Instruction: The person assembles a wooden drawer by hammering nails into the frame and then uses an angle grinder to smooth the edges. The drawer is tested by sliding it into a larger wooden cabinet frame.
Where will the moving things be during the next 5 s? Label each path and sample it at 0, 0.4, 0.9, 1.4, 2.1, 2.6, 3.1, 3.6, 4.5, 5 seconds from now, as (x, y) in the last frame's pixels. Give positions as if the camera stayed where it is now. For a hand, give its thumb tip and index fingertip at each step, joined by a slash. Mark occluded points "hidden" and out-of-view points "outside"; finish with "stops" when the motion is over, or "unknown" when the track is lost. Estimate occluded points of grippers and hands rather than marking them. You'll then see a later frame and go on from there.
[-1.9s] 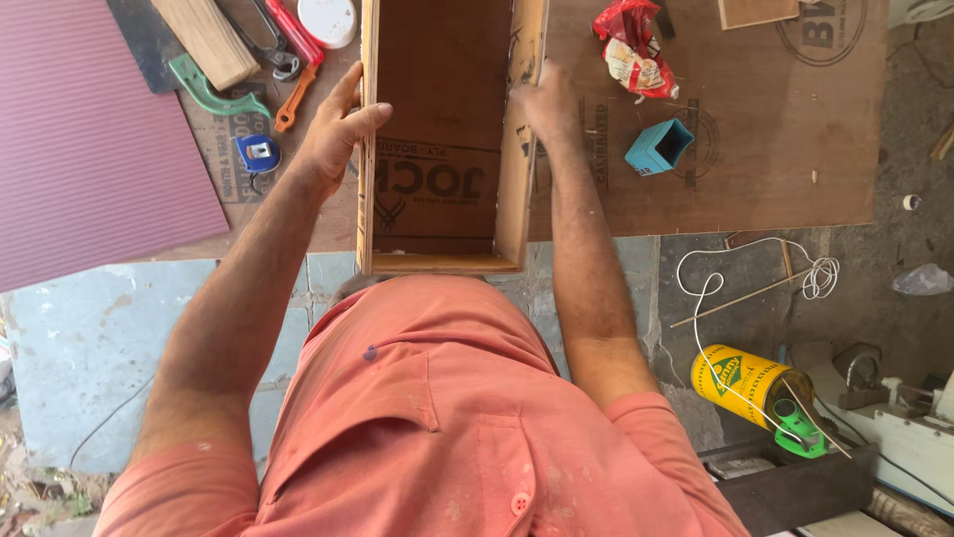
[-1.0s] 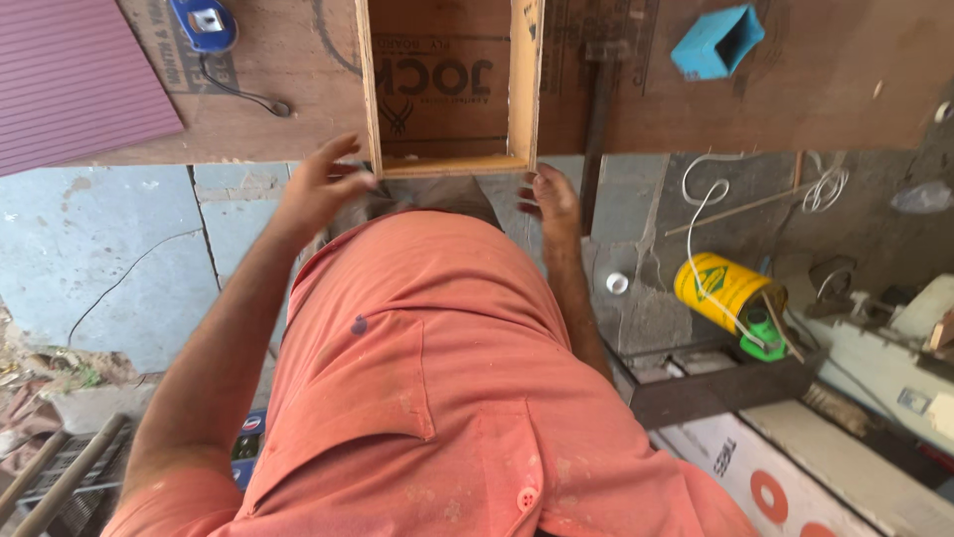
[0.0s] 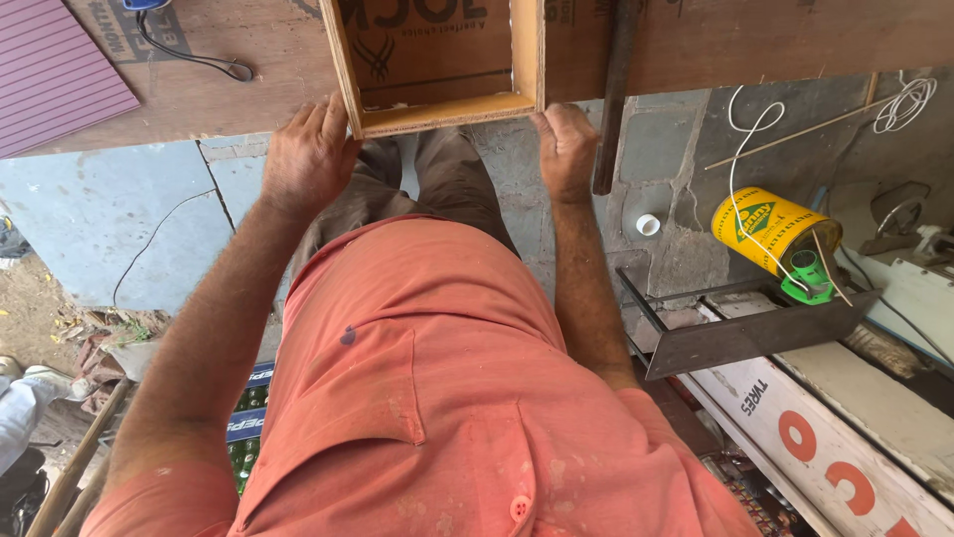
plywood drawer: (435, 33) (442, 34) (504, 30) outside outside outside outside outside outside outside
hammer with dark handle: (616, 78) (616, 78) (616, 78) (627, 76) outside hidden hidden hidden hidden hidden
left hand: (357, 140)/(342, 92) (357, 150)/(365, 84) (427, 167)/(400, 149) unknown
right hand: (525, 112)/(540, 116) (511, 112)/(532, 89) (620, 96)/(627, 83) outside outside unknown

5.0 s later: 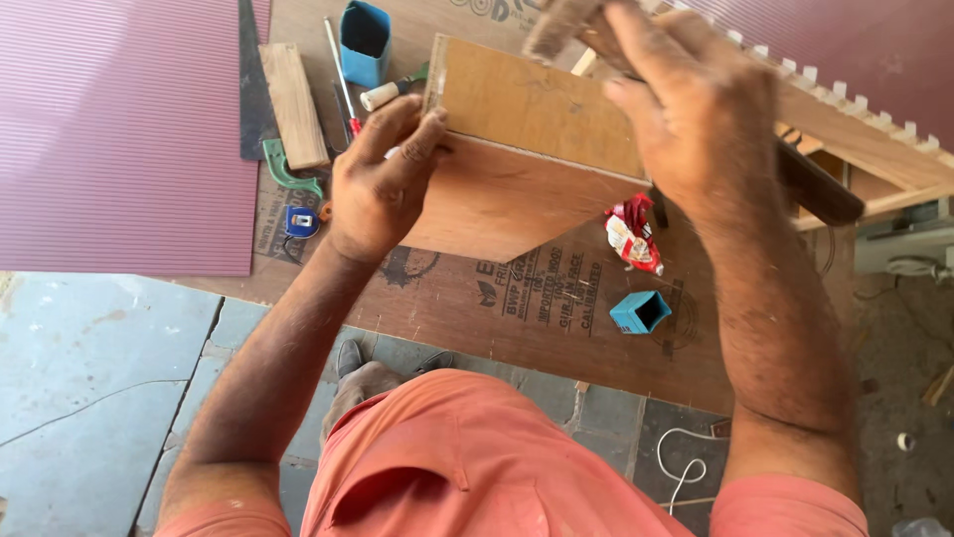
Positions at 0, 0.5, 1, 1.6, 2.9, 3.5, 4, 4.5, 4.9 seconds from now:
plywood drawer: (525, 157) (494, 148) (491, 163) (531, 181) (496, 391) (539, 367) (738, 354) (799, 275) (948, 514)
hammer with dark handle: (693, 107) (630, 106) (599, 154) (612, 344) hidden hidden (582, 302) stops
left hand: (443, 146)/(444, 105) (435, 128)/(420, 74) (469, 70)/(471, 51) (472, 96)/(470, 102) (482, 515)/(486, 481) (494, 415)/(459, 354) (631, 381)/(632, 335) (604, 335)/(598, 307) (777, 397)/(793, 376)
right hand: (609, 85)/(613, 13) (538, 84)/(530, 23) (506, 144)/(495, 80) (630, 278)/(667, 259) (576, 511)/(570, 476) (579, 504)/(578, 479) (720, 494)/(718, 467) (768, 399)/(762, 384) (768, 395)/(763, 379)

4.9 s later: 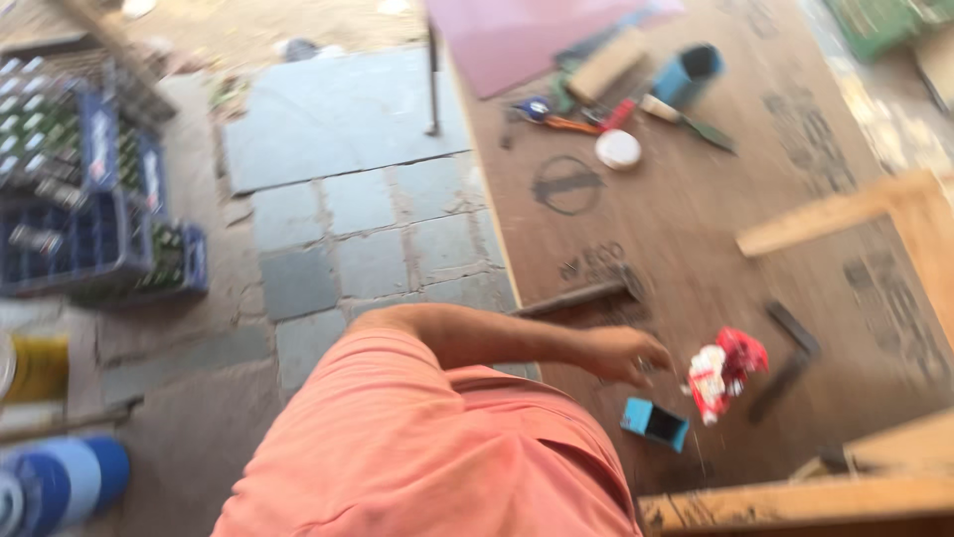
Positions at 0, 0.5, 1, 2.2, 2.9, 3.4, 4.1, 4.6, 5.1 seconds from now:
plywood drawer: (790, 510) (764, 321) (693, 252) (717, 152) (723, 150) (729, 155) (729, 155) (715, 154) (712, 154)
left hand: (643, 386)/(665, 365) (472, 344)/(485, 316) (473, 325)/(473, 299) (442, 323)/(433, 297) (438, 343)/(423, 315) (426, 333)/(412, 304) (435, 308)/(423, 277) (431, 311)/(418, 281) (431, 322)/(421, 290)
right hand: (649, 382)/(651, 366) (651, 361)/(650, 343) (672, 361)/(666, 345) (743, 167)/(715, 162) (761, 159)/(737, 164) (766, 164)/(750, 182) (760, 172)/(745, 173) (720, 171)/(706, 160) (744, 176)/(721, 161)

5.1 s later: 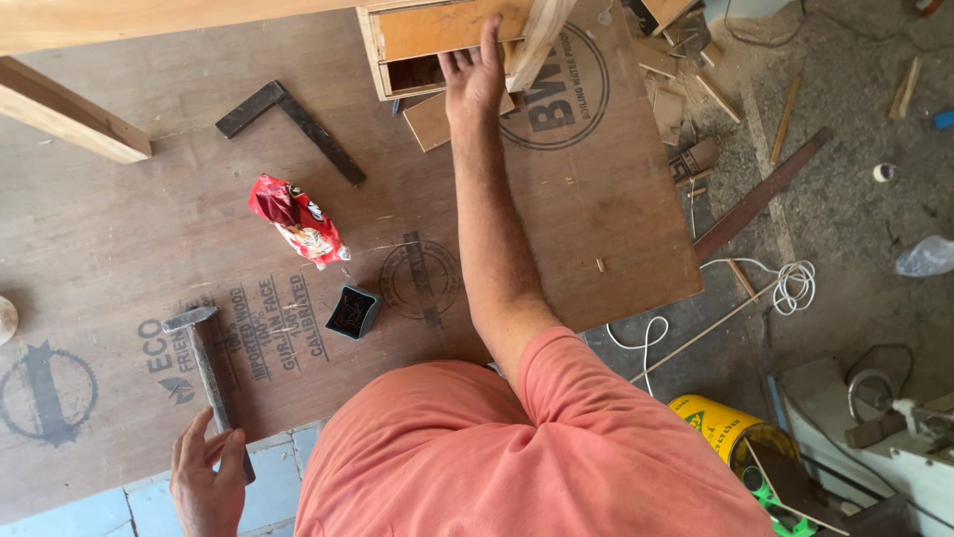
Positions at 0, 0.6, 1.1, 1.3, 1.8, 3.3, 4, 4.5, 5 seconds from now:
plywood drawer: (452, 27) (452, 25) (451, 26) (456, 31) (459, 32) (468, 63) (458, 39) (456, 26) (455, 26)
left hand: (238, 433)/(209, 410) (227, 430)/(196, 406) (287, 251)/(272, 218) (336, 130)/(311, 86) (392, 38)/(371, 11) (431, 145)/(346, 75) (393, 51)/(358, 16) (383, 43)/(365, 13) (362, 56)/(353, 23)
right hand: (491, 30)/(481, 21) (496, 40)/(481, 27) (497, 40)/(495, 33) (523, 38)/(505, 28) (519, 35)/(502, 36) (540, 134)/(522, 131) (547, 32)/(579, 14) (536, 15)/outside (555, 39)/(576, 16)

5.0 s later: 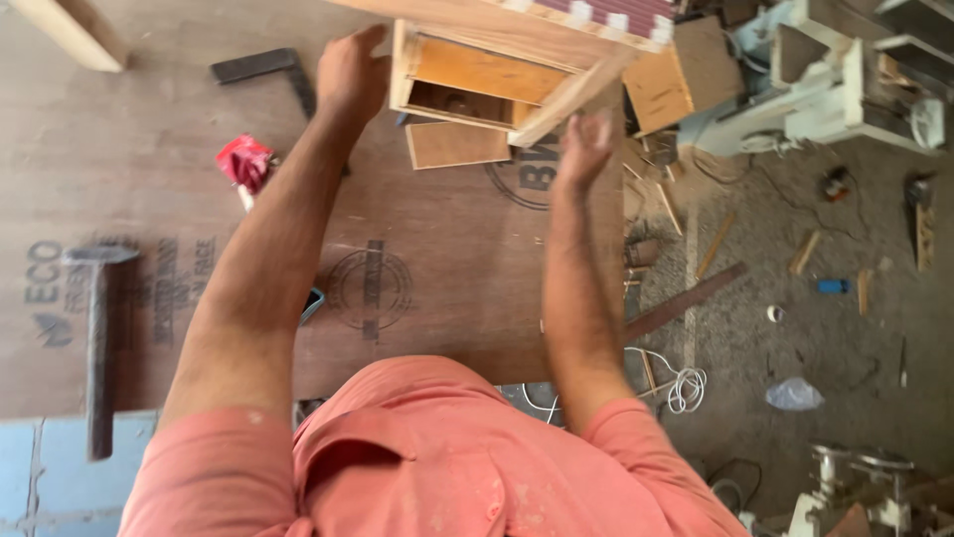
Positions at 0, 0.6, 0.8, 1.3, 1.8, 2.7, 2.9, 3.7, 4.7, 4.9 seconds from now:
plywood drawer: (486, 72) (484, 74) (485, 72) (486, 72) (488, 71) (484, 99) (475, 82) (471, 76) (482, 75) (485, 79)
left hand: (391, 62)/(393, 30) (421, 82)/(427, 54) (407, 70)/(404, 38) (403, 76)/(422, 32) (401, 75)/(424, 35) (411, 114)/(375, 62) (414, 61)/(365, 11) (402, 84)/(392, 48) (417, 92)/(404, 55) (410, 88)/(407, 58)
right hand: (564, 116)/(588, 103) (520, 102)/(517, 83) (528, 97)/(514, 79) (533, 100)/(517, 81) (533, 100)/(519, 94) (534, 154)/(517, 157) (535, 115)/(518, 125) (503, 124)/(504, 109) (528, 109)/(522, 94) (529, 106)/(523, 90)

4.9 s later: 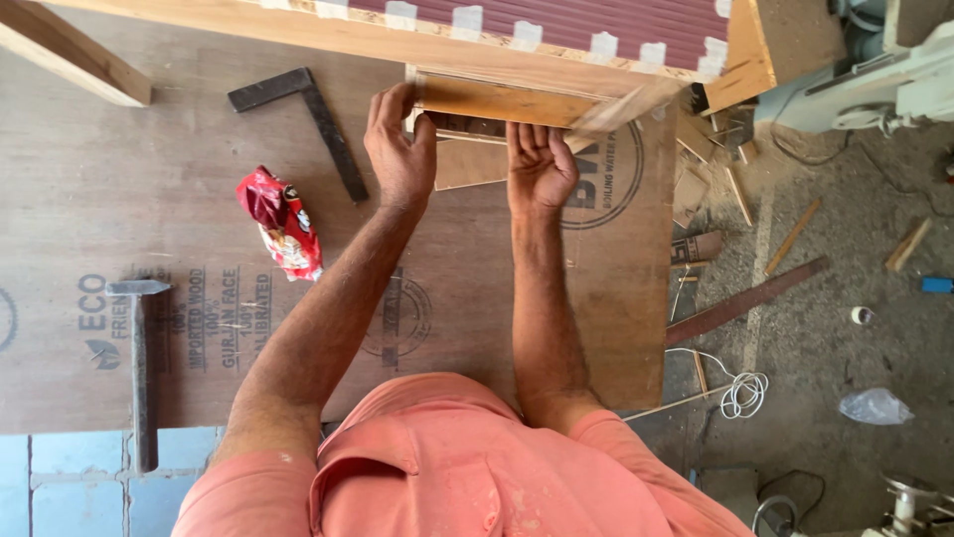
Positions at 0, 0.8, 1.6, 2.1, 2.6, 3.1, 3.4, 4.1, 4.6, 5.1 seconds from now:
plywood drawer: (504, 101) (505, 135) (458, 305) (406, 393) (419, 400) (400, 396) (428, 414) (468, 426) (527, 381) (507, 321)
left hand: (418, 121)/(412, 88) (435, 141)/(419, 111) (333, 413)/(339, 357) (237, 504)/(224, 471) (246, 525)/(236, 487) outside/(241, 499) outside/(233, 529) (312, 471)/(356, 427) (429, 350)/(456, 334) (448, 280)/(469, 255)
right hand: (555, 130)/(549, 110) (621, 187)/(588, 155) (492, 471)/(510, 379) outside/(418, 480) outside/(429, 499) outside/(427, 501) outside/(424, 492) outside/(442, 475) (455, 528)/(503, 464) (536, 453)/(534, 420)

